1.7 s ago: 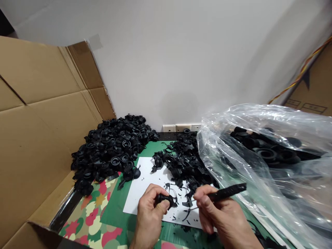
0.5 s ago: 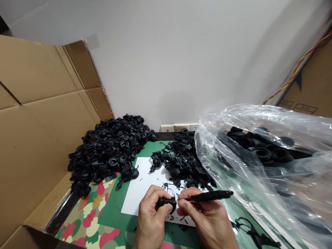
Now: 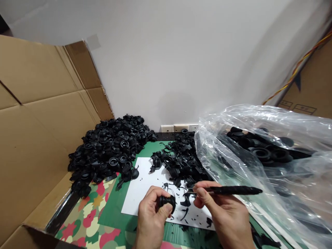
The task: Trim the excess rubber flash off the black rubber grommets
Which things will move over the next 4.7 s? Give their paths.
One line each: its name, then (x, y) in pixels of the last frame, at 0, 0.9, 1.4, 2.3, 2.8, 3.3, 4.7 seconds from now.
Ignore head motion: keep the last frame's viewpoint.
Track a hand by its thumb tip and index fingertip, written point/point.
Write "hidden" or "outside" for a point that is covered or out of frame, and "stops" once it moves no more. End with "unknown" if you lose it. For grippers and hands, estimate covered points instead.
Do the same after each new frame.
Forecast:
black-handled trimming tool: (231, 190) (193, 202) (203, 196) (202, 193) (201, 195) (199, 195) (205, 197)
black ribbed rubber grommet: (167, 203) (165, 195) (176, 196) (175, 199) (174, 200) (174, 200) (184, 208)
left hand: (171, 203)/(170, 198) (170, 190)/(167, 190) (166, 182)/(176, 201) (179, 205)/(176, 191) (176, 204)/(173, 191) (174, 202)/(173, 191) (183, 198)/(183, 204)
right hand: (197, 186)/(196, 187) (176, 210)/(172, 204) (180, 199)/(180, 206) (184, 196)/(183, 206) (183, 198)/(185, 207) (182, 197)/(183, 205) (189, 202)/(195, 214)

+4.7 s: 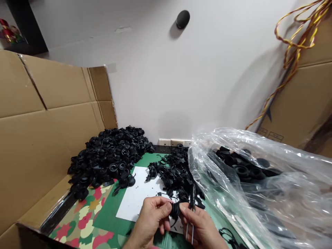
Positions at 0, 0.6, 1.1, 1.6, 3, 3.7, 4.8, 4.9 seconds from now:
black-handled trimming tool: (193, 201) (205, 206) (229, 195) (256, 183) (179, 186) (173, 182) (173, 195) (172, 194)
black ribbed rubber grommet: (175, 210) (183, 198) hidden hidden hidden hidden hidden hidden
black ribbed rubber grommet: (152, 172) (152, 172) (153, 169) (152, 172) (167, 184) (164, 190) (166, 199) (166, 199)
left hand: (175, 200)/(175, 208) (173, 211)/(179, 192) (154, 174)/(157, 170) (151, 165)/(151, 166) (166, 186)/(165, 191) (169, 190)/(166, 199) (167, 203)/(171, 207) (165, 201)/(171, 203)
right hand: (179, 203)/(185, 217) (187, 204)/(186, 202) unknown

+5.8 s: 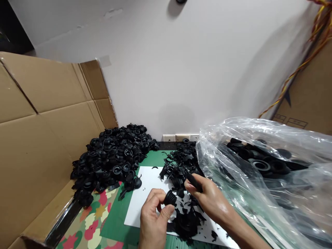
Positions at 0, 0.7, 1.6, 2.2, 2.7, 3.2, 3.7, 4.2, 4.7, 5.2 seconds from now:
black-handled trimming tool: (193, 182) (186, 201) (178, 202) (199, 186) (190, 197) (197, 201) (183, 222) (201, 206) (216, 199) (204, 207)
black ribbed rubber grommet: (170, 199) (169, 194) (169, 205) (164, 203) (176, 209) (170, 203) (172, 206) (173, 210) (169, 205) (169, 207)
left hand: (173, 201)/(173, 207) (166, 194)/(168, 197) (176, 206)/(173, 209) (160, 197)/(160, 195) (170, 197)/(179, 201) (169, 197)/(170, 192) (171, 201)/(173, 196) (177, 206)/(171, 193) (171, 207)/(167, 194) (168, 210)/(169, 197)
right hand: (186, 183)/(191, 190) (177, 198)/(174, 196) (181, 198)/(180, 198) (192, 184)/(187, 182) (179, 195)/(184, 205) (186, 199)/(189, 207) (181, 216)/(175, 219) (190, 196)/(194, 209) (197, 194)/(198, 206) (192, 200)/(192, 210)

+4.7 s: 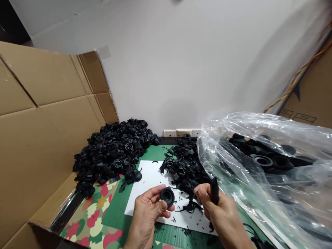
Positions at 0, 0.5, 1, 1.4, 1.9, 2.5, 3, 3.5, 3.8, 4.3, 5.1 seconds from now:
black-handled trimming tool: (214, 192) (202, 199) (204, 198) (197, 200) (190, 197) (183, 219) (187, 232) (187, 234) (191, 231) (187, 236) (188, 235)
black ribbed rubber grommet: (167, 197) (167, 199) (168, 199) (170, 199) (172, 200) (172, 203) (175, 207) (175, 208) stops
left hand: (169, 199)/(165, 186) (166, 201)/(167, 190) (169, 202)/(168, 191) (170, 200)/(167, 196) (172, 198)/(170, 196) (171, 195)/(167, 190) (173, 197)/(169, 192) stops
right hand: (195, 187)/(196, 199) (190, 193)/(190, 202) (190, 193)/(189, 200) (184, 195)/(181, 201) (179, 195)/(177, 198) (188, 209)/(173, 206) (178, 223)/(175, 218) (183, 222)/(176, 218) (186, 219)/(178, 216) (185, 219)/(178, 220) (186, 220)/(178, 225)

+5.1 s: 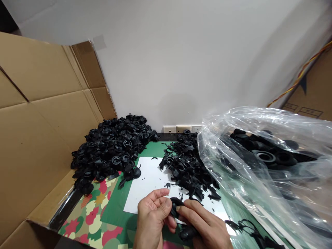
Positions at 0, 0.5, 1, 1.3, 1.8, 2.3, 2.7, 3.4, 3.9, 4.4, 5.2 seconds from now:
black-handled trimming tool: (188, 233) (199, 213) (178, 221) (184, 223) (190, 229) (191, 228) (184, 227) (198, 231) (178, 221) (201, 208) (187, 205)
black ribbed rubber grommet: (176, 207) (176, 204) (177, 203) (175, 202) (176, 202) (176, 202) (177, 203) (175, 197) (173, 195) (172, 192) (172, 191)
left hand: (173, 195)/(169, 191) (174, 192)/(170, 188) (178, 193)/(169, 186) (175, 190)/(168, 186) (174, 190)/(168, 186) (174, 190)/(167, 186) (175, 191)/(168, 188) (172, 188)/(165, 185) (171, 187)/(163, 181) (169, 183)/(164, 181) (172, 187)/(163, 181)
right hand: (186, 218)/(177, 223) (182, 205)/(177, 209) (186, 213)/(178, 211) (182, 211)/(174, 206) (187, 216)/(178, 207) (186, 218)/(180, 209) (187, 215)/(175, 206) (189, 210)/(182, 204) (179, 208)/(169, 202) (184, 195)/(181, 196) (176, 200)/(169, 196)

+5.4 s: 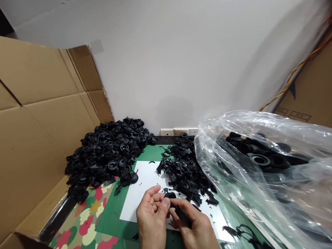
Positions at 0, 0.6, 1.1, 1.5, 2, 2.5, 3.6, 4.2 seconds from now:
black-handled trimming tool: (183, 216) (202, 204) (186, 202) (199, 200) (196, 201) (199, 206) (204, 203) (201, 205)
black ribbed rubber grommet: (170, 199) (171, 197) (167, 203) (147, 204) (162, 197) (176, 205) stops
left hand: (169, 195)/(160, 187) (168, 189)/(160, 186) (166, 211)/(167, 197) (145, 201)/(151, 196) (163, 206)/(163, 189) (178, 214)/(178, 196) (176, 209)/(175, 197) (174, 209)/(173, 197)
right hand: (172, 209)/(166, 209) (183, 196)/(184, 201) (170, 198)/(170, 209) (181, 191)/(181, 201) (178, 194)/(178, 204) (182, 202)/(184, 214) (185, 201)/(184, 212) (183, 202)/(183, 212)

